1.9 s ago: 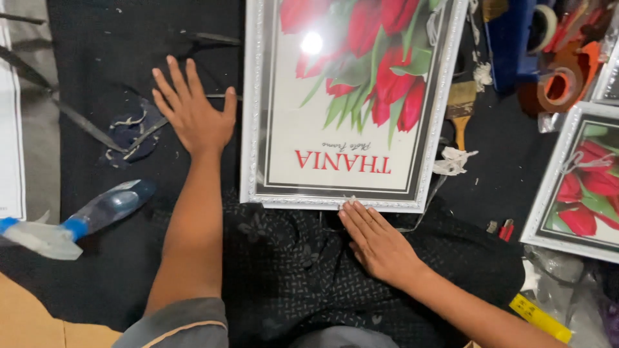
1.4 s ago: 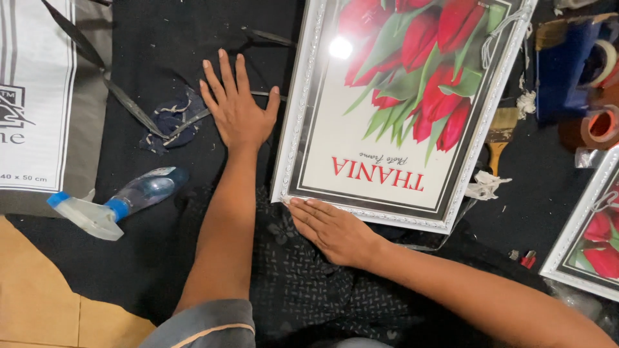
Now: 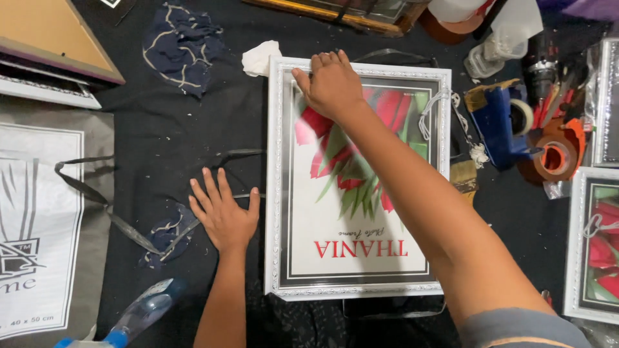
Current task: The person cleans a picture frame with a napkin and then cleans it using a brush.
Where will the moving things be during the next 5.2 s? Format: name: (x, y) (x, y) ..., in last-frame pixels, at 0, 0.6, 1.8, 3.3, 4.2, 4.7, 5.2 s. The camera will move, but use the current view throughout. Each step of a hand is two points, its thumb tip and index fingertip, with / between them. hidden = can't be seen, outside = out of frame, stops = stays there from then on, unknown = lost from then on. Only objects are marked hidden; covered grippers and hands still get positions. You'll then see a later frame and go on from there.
small crumpled white napkin: hidden hidden (387, 240) hidden hidden hidden (438, 130)
right hand: (294, 70)/(314, 64) (436, 78)/(438, 87) (363, 264)/(372, 237) (345, 157)/(356, 139) (247, 108)/(270, 77) (374, 82)/(385, 71) (415, 156)/(422, 138)

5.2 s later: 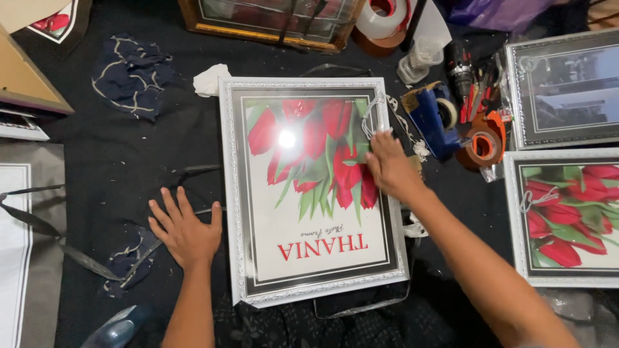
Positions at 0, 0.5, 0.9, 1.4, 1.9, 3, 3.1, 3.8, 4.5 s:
small crumpled white napkin: (383, 130) (354, 219) (407, 195) (431, 189) (441, 180) stops
black plastic strap: (63, 246) (63, 246) (127, 288) (119, 244) stops
left hand: (216, 204)/(179, 188) (207, 201)/(178, 191) (235, 222)/(206, 208) (208, 204)/(202, 194) (213, 195)/(209, 187) (222, 192)/(215, 189) (223, 192)/(215, 189) (229, 209)/(222, 205) (230, 208)/(221, 205)
right hand: (367, 156)/(372, 139) (371, 221)/(368, 208) (425, 198)/(417, 189) (450, 192)/(436, 188) (452, 187)/(453, 172) (413, 185)/(412, 181) (412, 185)/(410, 182) (395, 192)/(393, 194) (391, 194)/(394, 198)

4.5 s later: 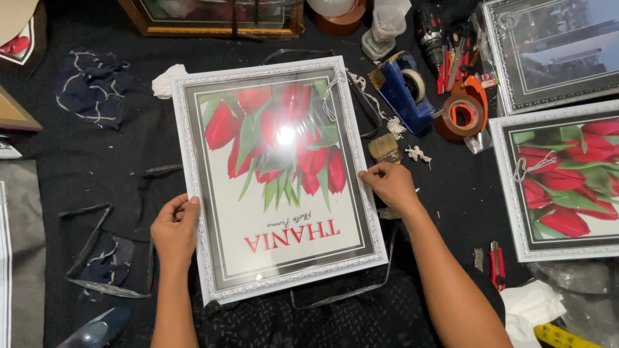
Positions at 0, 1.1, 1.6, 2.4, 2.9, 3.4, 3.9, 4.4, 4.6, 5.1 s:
white picture frame with tulip print: (279, 177) (270, 178) (301, 156) (153, 227) (362, 177) (276, 152) (273, 163) stops
left hand: (196, 202)/(189, 201) (170, 211)/(174, 204) (145, 203)/(120, 101) (9, 69)/(12, 52) outside/(100, 43) outside/(240, 15) (308, 49)/(264, 70) (303, 57)/(267, 83) (302, 55)/(267, 83) (266, 94)/(253, 80)
right hand: (362, 174)/(368, 178) (367, 155)/(371, 167) (374, 154)/(367, 146) (356, 187)/(312, 182) (446, 200)/(399, 173) (405, 178)/(379, 174) (372, 167)/(361, 177) (369, 166)/(362, 173) stops

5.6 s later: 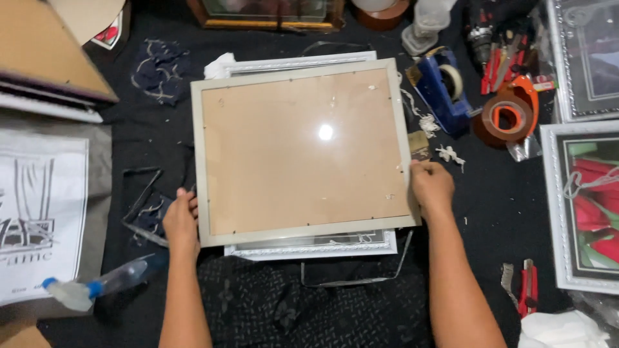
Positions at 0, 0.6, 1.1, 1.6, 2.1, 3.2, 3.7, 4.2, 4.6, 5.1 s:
wooden paintbrush with red handle tip: (419, 148) (430, 158) (455, 129) (442, 152) (300, 224) (207, 143) (199, 170) (179, 214) (190, 65) (302, 206)
left hand: (182, 192)/(196, 194) (205, 182)/(210, 181) (204, 201)/(210, 179) (200, 177)/(208, 180) (199, 174)/(210, 179) (158, 168)/(198, 174) (152, 172)/(185, 169) (145, 174)/(175, 169) (153, 172)/(184, 166) (223, 184)/(201, 162)
right hand: (416, 162)/(414, 170) (428, 179)/(435, 178) (460, 152)/(474, 141) (449, 155)/(454, 156) (307, 230)/(308, 223) (202, 142)/(207, 142) (194, 163)/(200, 170) (178, 213)/(177, 217) (176, 58)/(183, 62) (301, 210)/(300, 202)

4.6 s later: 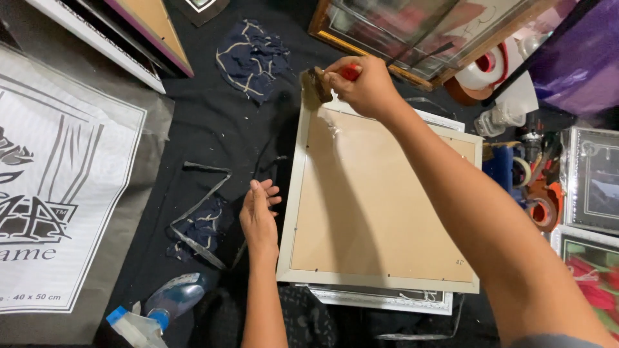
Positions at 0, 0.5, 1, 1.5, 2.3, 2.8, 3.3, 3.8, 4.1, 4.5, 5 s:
wooden paintbrush with red handle tip: (327, 83) (435, 269) (366, 268) (441, 247) (461, 233) (465, 145) (480, 260) (453, 97) (463, 256) (425, 94) (431, 91)
left hand: (253, 184)/(272, 181) (327, 218)/(315, 189) (331, 282)/(326, 277) (442, 271)/(431, 269) (464, 251)/(446, 241) (460, 160)/(455, 152) (485, 282)/(472, 278) (457, 113)/(455, 103) (465, 265)/(457, 260) (428, 110)/(422, 101) (432, 104)/(425, 98)
right hand: (327, 75)/(327, 79) (436, 274)/(432, 264) (436, 304)/(419, 250) (510, 232)/(494, 218) (523, 236)/(516, 225) (518, 231)/(511, 222) (539, 236)/(531, 226) (525, 228)/(519, 219) stops

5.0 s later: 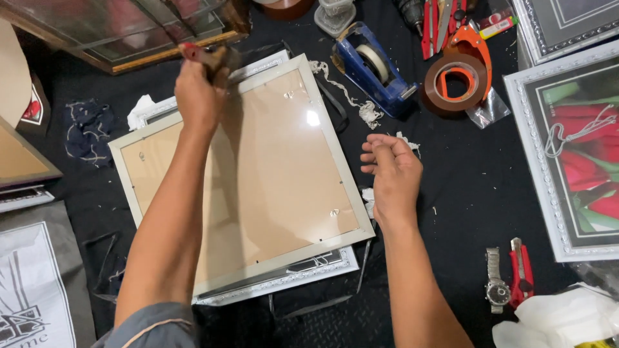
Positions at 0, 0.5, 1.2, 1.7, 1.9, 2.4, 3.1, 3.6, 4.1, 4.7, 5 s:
wooden paintbrush with red handle tip: (208, 58) (306, 197) (275, 189) (229, 143) (246, 267) (196, 124) (174, 146) (159, 138) (132, 270) (133, 306) (122, 134)
left hand: (223, 69)/(211, 67) (280, 243)/(256, 200) (196, 275)/(161, 232) (183, 274)/(154, 235) (170, 261)/(147, 236) (190, 279)/(160, 237) (191, 288)/(157, 239) (187, 282)/(154, 238) (177, 283)/(149, 238) (181, 281)/(152, 238) (186, 281)/(159, 234)
right hand: (379, 146)/(368, 139) (298, 207)/(296, 197) (265, 193)/(278, 191) (220, 149)/(224, 138) (245, 276)/(241, 271) (189, 124)/(196, 122) (169, 146)/(171, 143) (152, 141)/(153, 133) (132, 281)/(139, 275) (128, 312)/(133, 308) (109, 132)/(124, 134)

